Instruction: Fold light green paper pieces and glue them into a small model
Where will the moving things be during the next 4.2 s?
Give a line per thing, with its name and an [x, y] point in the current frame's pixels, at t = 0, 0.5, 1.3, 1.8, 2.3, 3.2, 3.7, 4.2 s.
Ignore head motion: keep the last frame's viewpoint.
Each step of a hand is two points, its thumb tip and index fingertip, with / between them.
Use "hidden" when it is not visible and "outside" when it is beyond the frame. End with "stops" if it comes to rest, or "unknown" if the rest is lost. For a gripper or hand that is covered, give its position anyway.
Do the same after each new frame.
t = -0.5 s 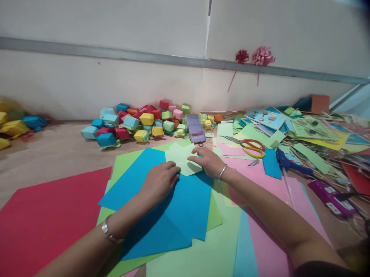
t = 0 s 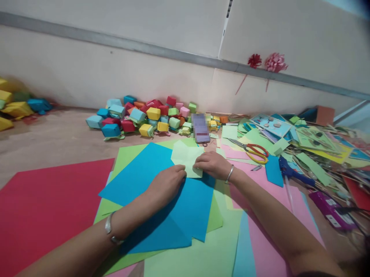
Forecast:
right hand: [199, 167]/[196, 170] [194, 163]/[198, 165] [192, 165]/[196, 162] [192, 166]/[196, 163] [201, 168]/[206, 164] [208, 160]/[196, 156] [200, 173]/[200, 176] [193, 168]/[198, 167]

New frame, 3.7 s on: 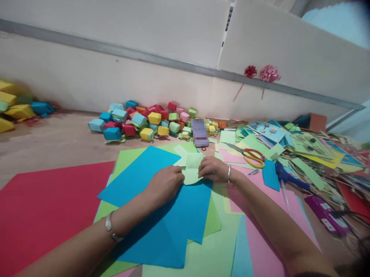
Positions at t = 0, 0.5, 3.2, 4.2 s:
right hand: [199, 177]/[199, 179] [192, 172]/[196, 171] [192, 179]/[196, 179] [192, 168]/[196, 166]

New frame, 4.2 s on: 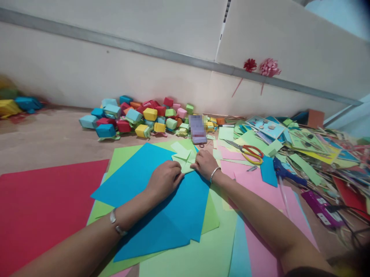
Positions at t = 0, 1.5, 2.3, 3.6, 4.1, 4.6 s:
light green folded paper piece: [185, 162] [186, 159] [186, 158] [182, 163] [187, 163] [187, 152]
right hand: [190, 165]/[194, 163] [198, 165]/[198, 164] [193, 167]/[194, 172] [188, 169]/[186, 163] [193, 162]/[193, 165] [195, 157]/[196, 161]

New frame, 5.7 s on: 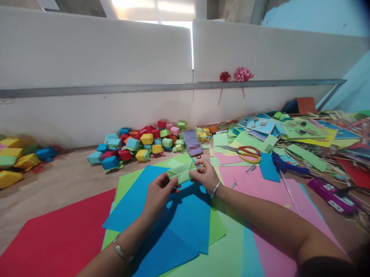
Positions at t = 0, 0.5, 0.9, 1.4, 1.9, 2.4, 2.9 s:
light green folded paper piece: [182, 172] [182, 180] [179, 173] [175, 176] [185, 189] [189, 180] [187, 190]
left hand: [181, 178]/[178, 176] [179, 178]/[176, 177] [176, 173]/[180, 173] [183, 180]/[181, 172] [191, 199]/[196, 197] [194, 190]/[194, 194] [187, 189]/[188, 190]
right hand: [189, 172]/[195, 167] [188, 179]/[185, 175] [186, 175]/[181, 171] [187, 180]/[178, 176] [187, 176]/[192, 182] [190, 168]/[195, 175] [185, 184]/[190, 187]

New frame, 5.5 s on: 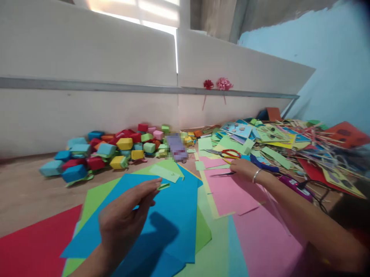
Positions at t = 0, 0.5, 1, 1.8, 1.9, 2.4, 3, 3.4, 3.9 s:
light green folded paper piece: [162, 186] [162, 187] [164, 189] [166, 190] [168, 191] [152, 193] [148, 211] [141, 176] [150, 177]
thin metal craft tool: [224, 174] [202, 181] [197, 182] [220, 176] [214, 172] [226, 172] stops
left hand: [154, 191]/[160, 186] [158, 192]/[161, 189] [160, 195]/[163, 191] [158, 191]/[163, 190] [159, 193]/[164, 192] [147, 189]/[151, 191] [155, 191]/[154, 199] [140, 178]/[163, 176] [154, 185]/[160, 175]
right hand: [236, 170]/[234, 173] [224, 174]/[208, 174] [215, 177]/[203, 174] [236, 177]/[225, 170] [217, 183]/[209, 174] [156, 187]/[169, 192] [159, 196]/[165, 197] [156, 193]/[152, 196] [161, 176]/[153, 172]

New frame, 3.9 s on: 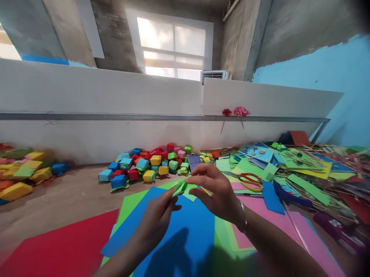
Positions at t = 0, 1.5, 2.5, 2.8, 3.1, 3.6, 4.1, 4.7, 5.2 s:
light green folded paper piece: [180, 189] [187, 202] [178, 193] [180, 198] [175, 212] [181, 217] [169, 199] [172, 194] [173, 190]
left hand: [181, 197]/[185, 190] [189, 202]/[190, 212] [180, 197]/[180, 198] [183, 200]/[183, 199] [181, 206]/[179, 208] [179, 198]/[178, 208] [163, 184]/[160, 196] [167, 183]/[164, 187] [174, 186]/[171, 190]
right hand: [191, 188]/[185, 183] [190, 188]/[193, 194] [176, 204]/[181, 197] [180, 203]/[186, 207] [177, 214]/[183, 221] [180, 223]/[189, 216] [172, 205]/[177, 213] [177, 197]/[183, 201] [172, 199]/[173, 208]

